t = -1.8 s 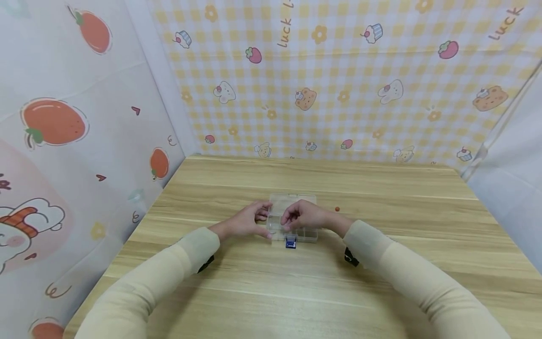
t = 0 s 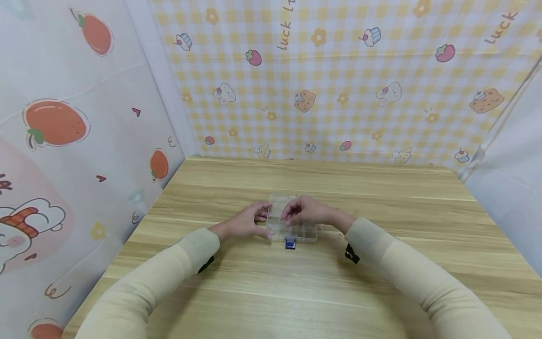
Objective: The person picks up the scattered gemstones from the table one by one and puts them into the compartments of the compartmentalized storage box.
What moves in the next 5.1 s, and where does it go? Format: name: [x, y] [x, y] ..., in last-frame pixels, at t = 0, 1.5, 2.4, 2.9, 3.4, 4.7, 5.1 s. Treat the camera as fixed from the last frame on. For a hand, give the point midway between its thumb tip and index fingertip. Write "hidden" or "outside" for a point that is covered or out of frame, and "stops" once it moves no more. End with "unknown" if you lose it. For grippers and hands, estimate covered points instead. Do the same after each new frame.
right hand: [282, 224] [332, 222] [339, 234] stops

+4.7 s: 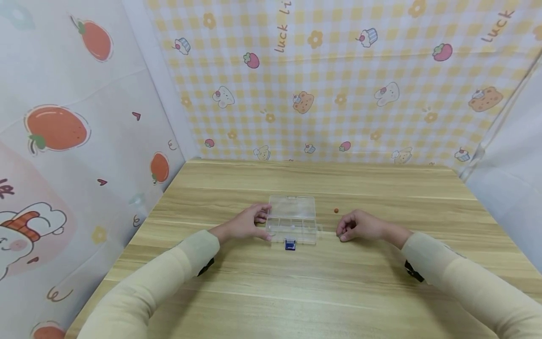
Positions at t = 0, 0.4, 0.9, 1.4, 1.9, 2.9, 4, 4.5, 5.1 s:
small pale translucent gemstone: [339, 236] [338, 235] [334, 227] [324, 223] [314, 221] [297, 228] hidden hidden hidden
right hand: [337, 239] [337, 237] [333, 228] [323, 223] [312, 224] [295, 230] [295, 230] [303, 222] [323, 205]

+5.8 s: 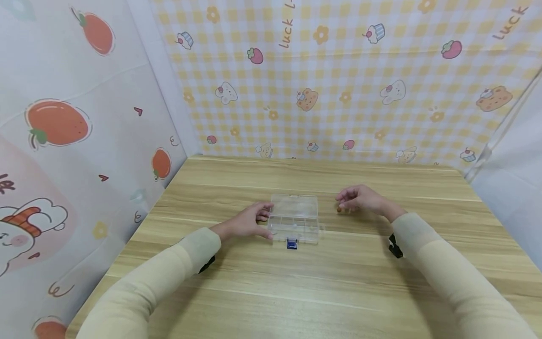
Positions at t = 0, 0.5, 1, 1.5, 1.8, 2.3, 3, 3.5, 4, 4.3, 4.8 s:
small orange-red gemstone: [339, 209] [339, 209] [338, 210] [339, 209] [339, 209] [338, 209] [332, 210] [323, 216] [316, 221] [314, 224] [314, 228]
right hand: [337, 204] [337, 209] [337, 212] [337, 212] [337, 213] [336, 210] [330, 212] [320, 219] [314, 225] [313, 228] [311, 233]

